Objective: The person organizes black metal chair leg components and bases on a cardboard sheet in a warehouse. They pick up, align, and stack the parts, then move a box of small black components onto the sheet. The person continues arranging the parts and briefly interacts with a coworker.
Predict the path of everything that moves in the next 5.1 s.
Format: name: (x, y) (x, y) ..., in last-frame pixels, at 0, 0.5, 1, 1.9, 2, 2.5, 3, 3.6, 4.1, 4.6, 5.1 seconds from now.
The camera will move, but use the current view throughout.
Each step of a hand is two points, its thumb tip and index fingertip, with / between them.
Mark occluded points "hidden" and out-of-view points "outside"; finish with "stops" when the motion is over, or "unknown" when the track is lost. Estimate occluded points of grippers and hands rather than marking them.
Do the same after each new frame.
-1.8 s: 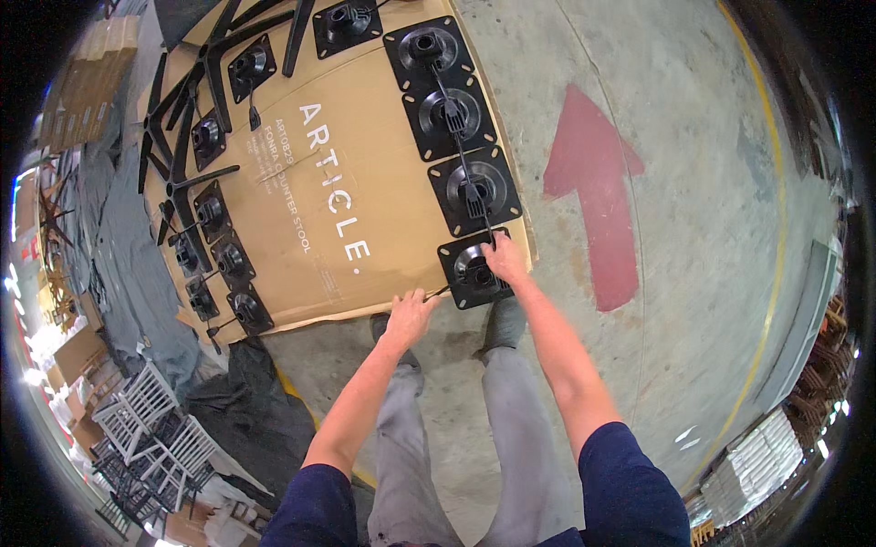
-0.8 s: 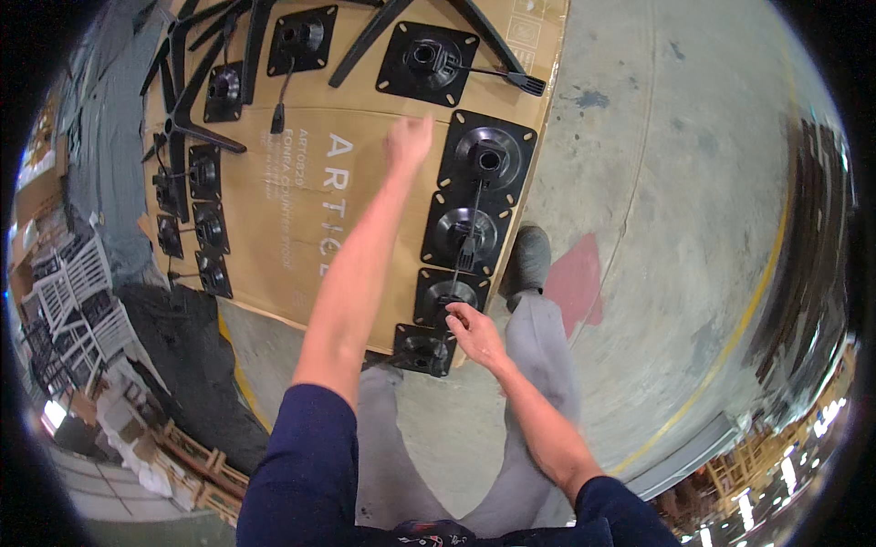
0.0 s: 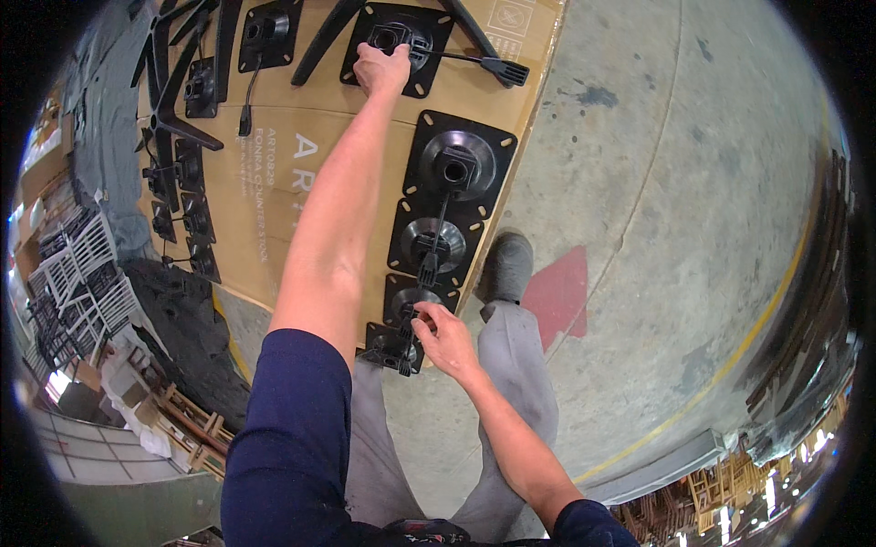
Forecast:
black swivel plate with lever: (418, 301) (418, 301) (418, 301) (418, 301) (418, 301) (418, 301) (418, 301) (418, 301) (418, 301) (428, 292) (430, 283)
black swivel plate with lever: (433, 242) (433, 242) (433, 242) (433, 242) (433, 242) (440, 240) (447, 223) (455, 215) (448, 221) stops
black swivel plate with lever: (458, 161) (458, 161) (473, 151) (481, 130) (483, 129) (483, 129) (481, 130) (481, 130) (485, 166) stops
left hand: (401, 48)/(362, 50) (443, 88)/(409, 74) (486, 174)/(468, 135) (487, 164)/(457, 119) (452, 202)/(422, 165) (429, 251)/(418, 238) (438, 233)/(430, 221) (443, 221)/(434, 213) (401, 325)/(394, 310) (405, 314)/(415, 290) (410, 307)/(420, 278)
right hand: (418, 323)/(421, 308) (418, 324)/(421, 310) (415, 327)/(417, 312) (413, 329)/(415, 314) (412, 328)/(416, 313) (424, 325)/(429, 313) (515, 146)/(532, 143) (515, 162)/(534, 144) (470, 313)/(473, 313) (469, 287)/(474, 289) (477, 274)/(481, 276)

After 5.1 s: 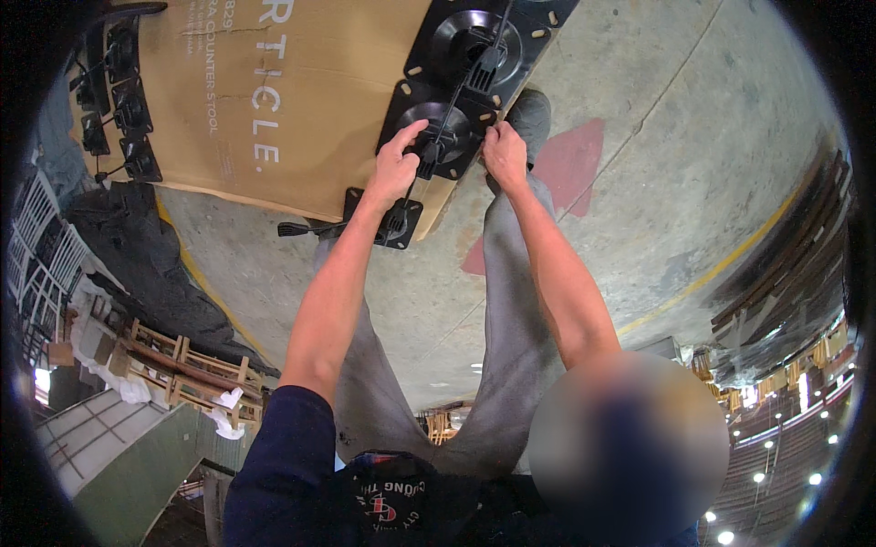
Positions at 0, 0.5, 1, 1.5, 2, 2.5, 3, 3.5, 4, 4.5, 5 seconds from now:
black swivel plate with lever: (387, 219) (377, 219) (396, 207) (404, 197) (398, 204) (392, 201) (385, 196) (335, 271) hidden hidden hidden
black swivel plate with lever: (438, 131) (375, 155) (375, 155) (375, 155) (375, 155) (375, 155) (375, 155) (375, 155) (375, 155) hidden hidden
left hand: (412, 161)/(424, 126) (333, 243)/(332, 227) (348, 229)/(350, 225) (354, 215)/(356, 211) (359, 229)/(359, 223) (359, 216)/(358, 211) (360, 203)/(360, 197) (319, 339)/(317, 323) (232, 387)/(235, 380) (145, 343)/(146, 337) (82, 303)/(82, 303)
right hand: (491, 127)/(492, 131) (437, 223)/(438, 220) (439, 215)/(447, 215) (447, 209)/(455, 209) (446, 206)/(456, 205) (446, 206)/(457, 207) (451, 205)/(461, 196) (502, 292)/(514, 281) (149, 325)/(157, 309) (87, 234)/(87, 225) unknown

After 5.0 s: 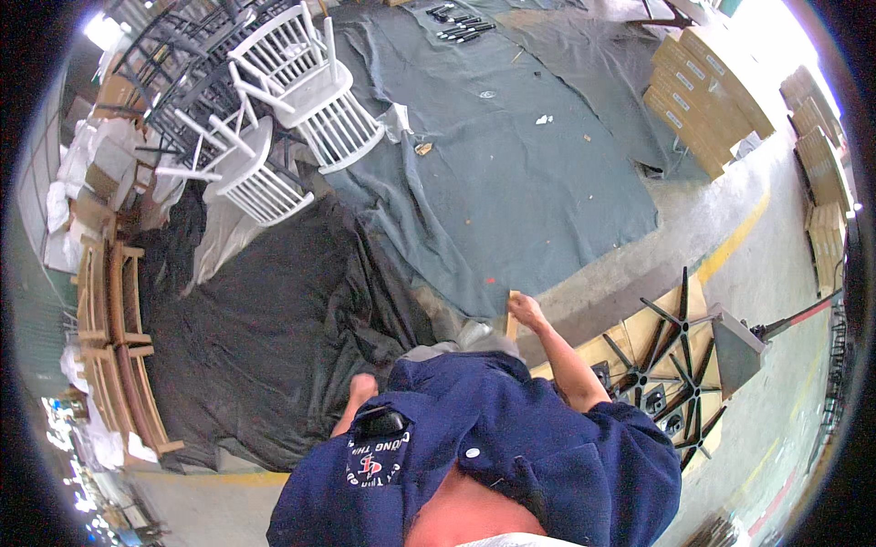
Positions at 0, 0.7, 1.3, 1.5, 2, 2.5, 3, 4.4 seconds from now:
black swivel plate with lever: hidden (447, 16) (447, 16) (447, 16) (447, 16) (446, 20) hidden (670, 126)
left hand: (375, 388)/(371, 387) (395, 163)/(394, 166) (411, 0)/(411, 2) outside (443, 9)/(444, 10) (451, 8)/(451, 8) outside (672, 107)/(669, 104)
right hand: (510, 302)/(513, 304) (532, 127)/(535, 133) (499, 69)/(503, 74) (489, 44)/(489, 49) (450, 11)/(458, 18) (415, 20)/(418, 27) (431, 15)/(426, 26) (589, 142)/(584, 141)

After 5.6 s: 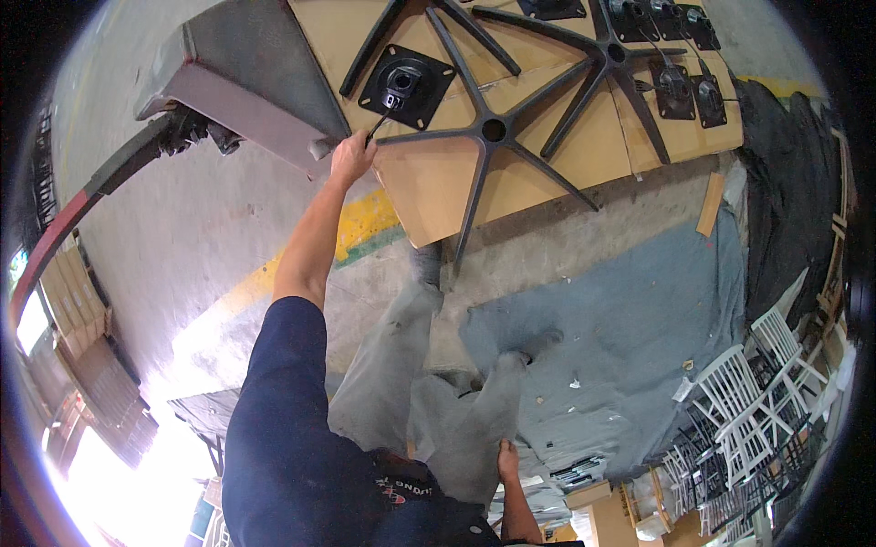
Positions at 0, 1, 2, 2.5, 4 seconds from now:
left hand: (377, 140)/(369, 133) (611, 392)/(612, 382) (615, 510)/(614, 507) (592, 509)/(593, 506) (537, 546)/(539, 540)
right hand: (505, 437)/(504, 441) (519, 482)/(516, 472) (514, 512)/(511, 507) (502, 538)/(501, 533) (494, 546)/(489, 545)

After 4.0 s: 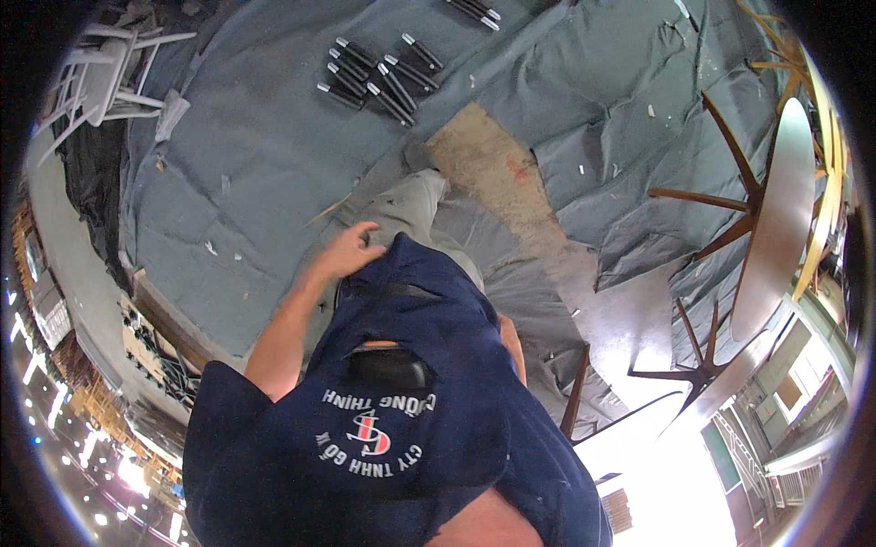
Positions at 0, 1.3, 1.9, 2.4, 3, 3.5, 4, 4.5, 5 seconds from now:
black gas lift cylinder: (390, 105) (390, 105) (390, 105) (390, 105) (390, 105) (390, 105) (390, 105) (400, 84) (426, 22)
black gas lift cylinder: (397, 89) (397, 89) (397, 89) (396, 90) (404, 85) (433, 24) stops
black gas lift cylinder: (412, 74) (412, 74) (412, 74) (412, 74) (408, 77) (475, 19) stops
black gas lift cylinder: (469, 12) (469, 12) (461, 29) (453, 23) stops
black gas lift cylinder: (482, 8) (482, 8) (476, 31) (465, 24) stops
left hand: (374, 241)/(374, 228) (408, 96)/(376, 98) (415, 108)/(394, 102) (418, 100)/(402, 102) (420, 94)/(414, 96) (444, 42)/(431, 40) (432, 60)/(423, 54) (419, 89)/(405, 95) (440, 35)/(424, 29)
right hand: (489, 312)/(486, 321) (458, 9)/outside (478, 35)/(455, 40) (479, 35)/(470, 23) (405, 85)/(412, 76) (469, 24)/(476, 24) (479, 30)/(489, 17) (445, 41)/(439, 32) (452, 42)/(444, 30)

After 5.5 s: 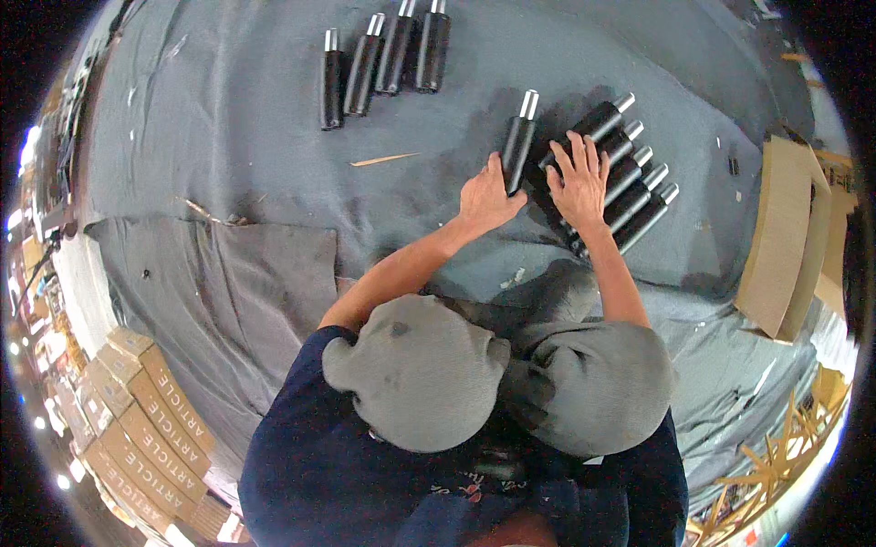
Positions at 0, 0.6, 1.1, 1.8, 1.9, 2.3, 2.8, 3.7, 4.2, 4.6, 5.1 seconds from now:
black gas lift cylinder: (331, 82) (331, 82) (331, 82) (331, 82) (331, 82) (331, 82) (331, 82) (331, 82) (331, 82) (329, 76) (360, 39)
black gas lift cylinder: (591, 129) (591, 129) (591, 129) (593, 128) (587, 126) (572, 108) stops
black gas lift cylinder: (610, 150) (610, 150) (610, 150) (609, 157) (603, 156) (590, 135) stops
black gas lift cylinder: (643, 220) (643, 220) (643, 220) (649, 217) (646, 213) (644, 187) stops
black gas lift cylinder: (519, 144) (458, 55) (458, 55) (458, 55) (458, 55) (458, 55) (458, 55) (458, 55) (458, 55) (467, 56) (447, 55)
black gas lift cylinder: (621, 175) (621, 175) (621, 175) (616, 188) (610, 186) (601, 166) (607, 151) stops
black gas lift cylinder: (630, 201) (630, 201) (630, 201) (630, 203) (626, 201) (620, 181) (630, 163) stops
left hand: (517, 191)/(490, 153) (367, 107)/(350, 87) (437, 65)/(417, 38) (567, 199)/(592, 174) (566, 193)/(590, 168) (564, 207)/(574, 167) (541, 218)/(575, 172) (548, 205)/(575, 169) (335, 116)/(318, 92) (332, 101)/(326, 97) (368, 66)/(366, 61)
right hand: (553, 170)/(556, 144) (554, 171)/(557, 146) (547, 170)/(551, 145) (592, 221)/(635, 217) (589, 213)/(635, 209) (595, 202)/(621, 195) (553, 237)/(587, 201) (598, 196)/(639, 178) (584, 166)/(612, 138) (473, 65)/(496, 54) (431, 45)/(444, 45)

